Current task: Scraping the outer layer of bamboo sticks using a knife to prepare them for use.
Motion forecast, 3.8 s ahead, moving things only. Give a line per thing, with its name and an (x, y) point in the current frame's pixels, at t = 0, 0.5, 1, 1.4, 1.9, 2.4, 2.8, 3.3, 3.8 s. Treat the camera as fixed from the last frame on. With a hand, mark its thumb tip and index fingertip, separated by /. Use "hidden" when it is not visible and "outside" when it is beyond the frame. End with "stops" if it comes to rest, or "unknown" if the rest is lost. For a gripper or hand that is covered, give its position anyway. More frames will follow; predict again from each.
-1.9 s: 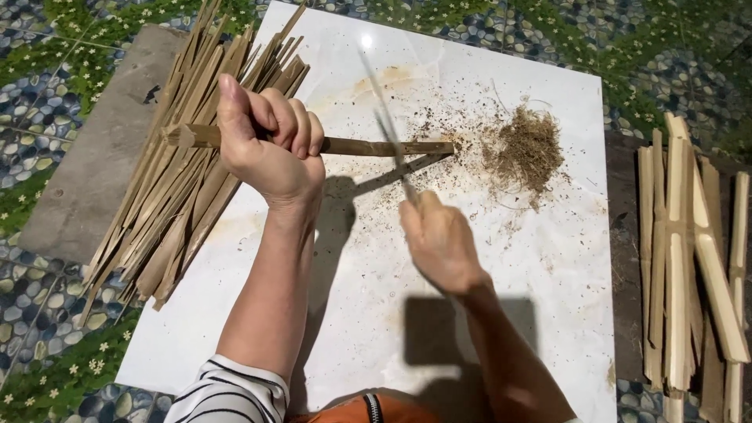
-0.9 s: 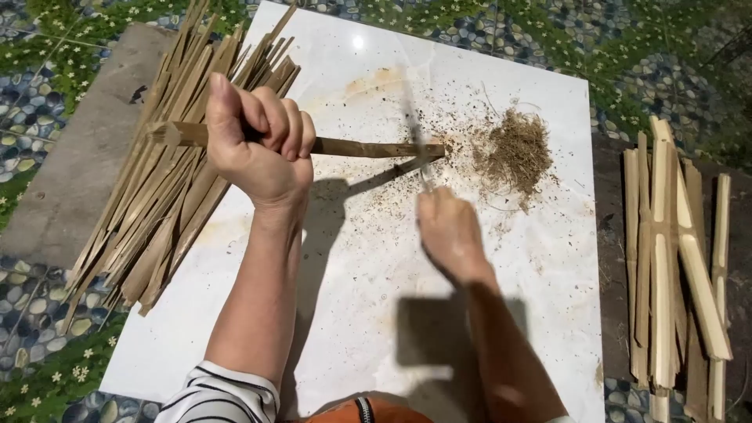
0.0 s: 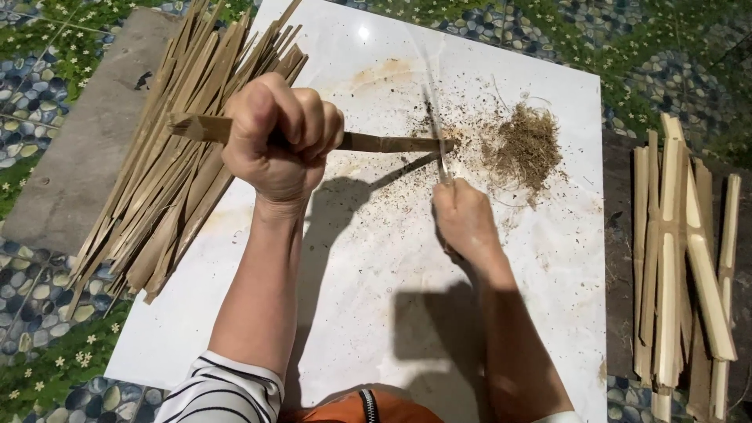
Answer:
large steel knife: (439, 141) (429, 157) (430, 146) (444, 158) (409, 148) (549, 138) (530, 154) (507, 156) (506, 135)
dark brown bamboo strip: (341, 141) (344, 144) (327, 136) (321, 132) (319, 134) (317, 154) (355, 176) (295, 148) (428, 134)
left hand: (263, 94)/(282, 137) (283, 107)/(290, 152) (231, 71)/(257, 124) (217, 69)/(250, 120) (202, 75)/(239, 120) (159, 121)/(188, 159) (190, 103)/(227, 131) (425, 178)/(372, 143) (406, 195)/(428, 205)
right hand: (439, 187)/(434, 207) (429, 193)/(429, 209) (434, 194)/(432, 210) (443, 189)/(443, 211) (422, 195)/(426, 212) (494, 172)/(493, 172) (493, 183)/(502, 179) (453, 188)/(474, 180) (459, 178)/(459, 171)

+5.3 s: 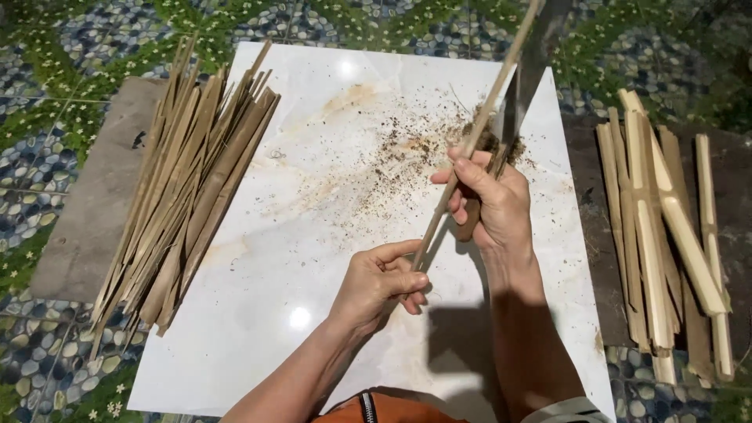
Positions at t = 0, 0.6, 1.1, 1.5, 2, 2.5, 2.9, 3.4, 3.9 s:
large steel knife: (515, 112) (660, 134) (615, 129) (577, 124) (527, 118) (478, 141) (478, 140) (501, 137) (500, 149)
dark brown bamboo strip: (475, 135) (670, 210) hidden hidden hidden hidden hidden (650, 209) (650, 209)
bamboo strip with pale inner face: hidden hidden hidden hidden hidden (243, 186) (215, 144) (424, 192) (406, 218)
thin bamboo sliver: hidden hidden hidden hidden hidden (266, 179) (237, 174) stops
left hand: (424, 278)/(422, 247) (360, 247)/(369, 236) (202, 199)/(191, 188) (230, 195)/(222, 186) (245, 186)/(231, 180) (259, 183)/(257, 187) (202, 169)/(199, 179) (400, 231)/(401, 203) (370, 232)/(398, 206)
right hand: (461, 160)/(457, 155) (628, 194)/(633, 195) unknown

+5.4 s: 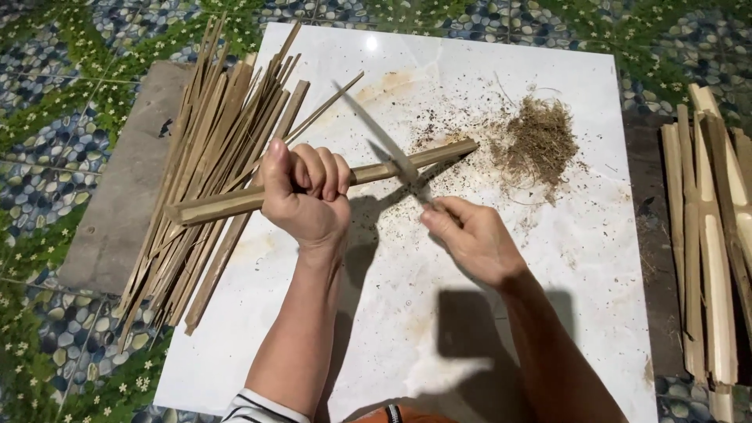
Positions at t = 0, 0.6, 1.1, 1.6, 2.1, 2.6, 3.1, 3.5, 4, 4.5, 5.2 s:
large steel knife: (402, 165) (431, 152) (417, 189) (430, 178) (424, 191) (414, 193) (423, 187) (408, 189) (429, 175) (427, 177) (413, 190)
bamboo strip with pale inner face: (350, 177) (379, 182) (380, 203) (404, 201) (411, 195) stops
left hand: (271, 143)/(295, 190) (378, 192)/(382, 172) (346, 193)/(387, 187) (390, 220)/(411, 200) (395, 217)/(404, 201) (391, 215)/(400, 196) (398, 225)/(407, 201) (398, 224)/(407, 201) (401, 230)/(412, 207) (403, 228)/(407, 200) (397, 221)/(405, 201)
right hand: (428, 217)/(422, 219) (453, 195)/(443, 203) (448, 226)/(442, 231) (457, 217)/(449, 222) (455, 225)/(448, 223) (451, 230)/(442, 225) (458, 224)/(451, 223) (448, 228)/(441, 222) (460, 218)/(454, 219) (459, 216)/(452, 217) (451, 227)/(444, 228)

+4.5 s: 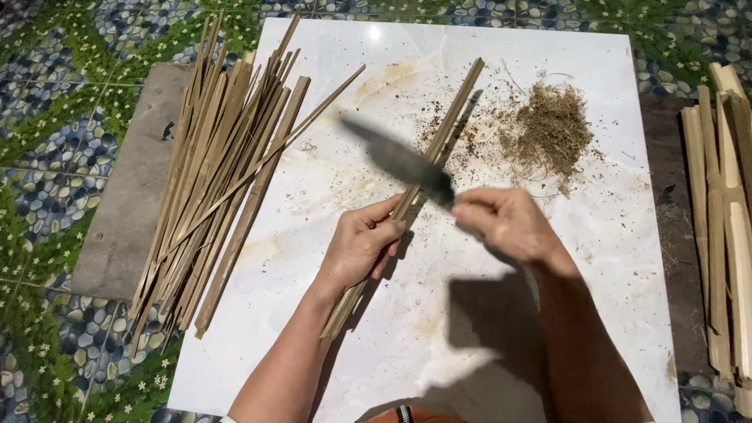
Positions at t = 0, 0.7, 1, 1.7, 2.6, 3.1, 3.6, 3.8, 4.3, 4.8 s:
large steel knife: (423, 174) (410, 187) (430, 164) (441, 162) (418, 160) (451, 131) (428, 167) (440, 155) (455, 136) (432, 147)
bamboo strip with pale inner face: (410, 195) (405, 193) (409, 193) (421, 165) (409, 157) (418, 167) (415, 165) (418, 166) (418, 165) (407, 146)
left hand: (400, 228)/(404, 198) (394, 220)/(403, 199) (398, 220)/(408, 197) (403, 184)/(415, 166) (395, 177)/(404, 170) (404, 185)/(418, 166) (400, 186)/(414, 168) (401, 187)/(416, 168) (404, 183)/(420, 171) (395, 170)/(399, 181)
right hand: (458, 213)/(450, 214) (449, 225)/(443, 225) (460, 207)/(454, 210) (471, 204)/(468, 211) (455, 205)/(450, 206) (478, 185)/(474, 188) (469, 202)/(464, 201) (480, 195)/(475, 196) (485, 187)/(482, 187) (475, 192)/(468, 191)

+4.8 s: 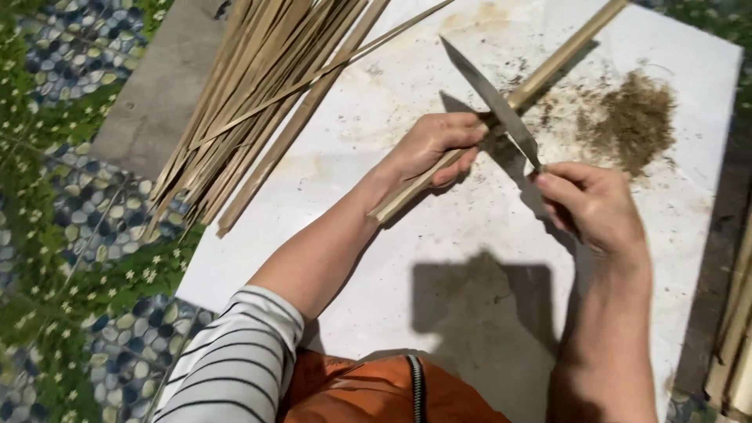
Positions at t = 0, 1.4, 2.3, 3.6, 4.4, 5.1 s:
large steel knife: (512, 125) (517, 160) (520, 163) (509, 129) (522, 129) (513, 155)
bamboo strip with pale inner face: (498, 113) (519, 145) (512, 158) (502, 118) (501, 123) (508, 135)
left hand: (475, 135)/(476, 147) (496, 150)/(489, 183) (484, 175)/(495, 154) (480, 133)/(491, 127) (478, 137)/(495, 125) (484, 143)/(484, 167)
right hand: (542, 183)/(533, 180) (538, 210)/(530, 206) (545, 214)/(534, 212) (537, 174)/(532, 179) (548, 177)/(542, 180) (540, 202)/(533, 204)

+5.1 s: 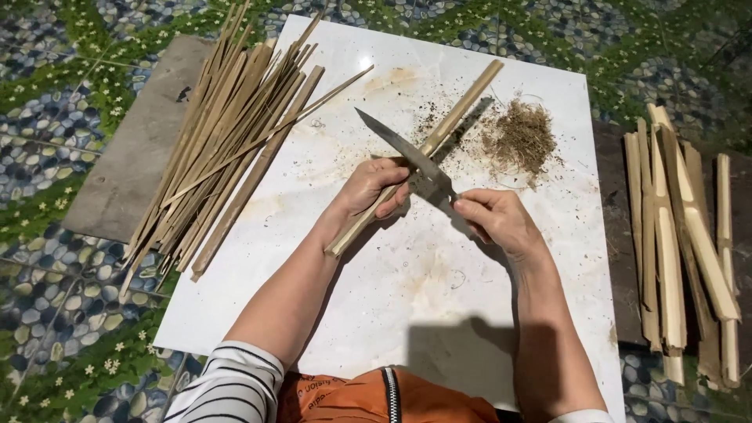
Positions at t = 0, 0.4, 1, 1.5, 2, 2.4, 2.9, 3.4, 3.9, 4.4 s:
large steel knife: (428, 172) (444, 155) (442, 166) (448, 174) (471, 156) (446, 182) (476, 152) (432, 188) (469, 157) (448, 176)
bamboo strip with pale inner face: (419, 157) (418, 159) (419, 166) (429, 163) (430, 171) stops
left hand: (403, 167)/(408, 185) (403, 174)/(416, 164) (406, 176)/(419, 166) (413, 178)/(427, 167) (423, 188)/(442, 171) (417, 190)/(431, 179) (420, 189)/(438, 172) (414, 195)/(429, 185) (417, 188)/(435, 178) (417, 187)/(430, 175)
right hand: (456, 203)/(453, 207) (461, 193)/(460, 199) (464, 202)/(462, 207) (477, 213)/(471, 211) (485, 196)/(482, 196) (472, 215)/(468, 209) (488, 198)/(485, 197) (465, 226)/(461, 225) (482, 207)/(476, 206) (474, 210)/(469, 210)

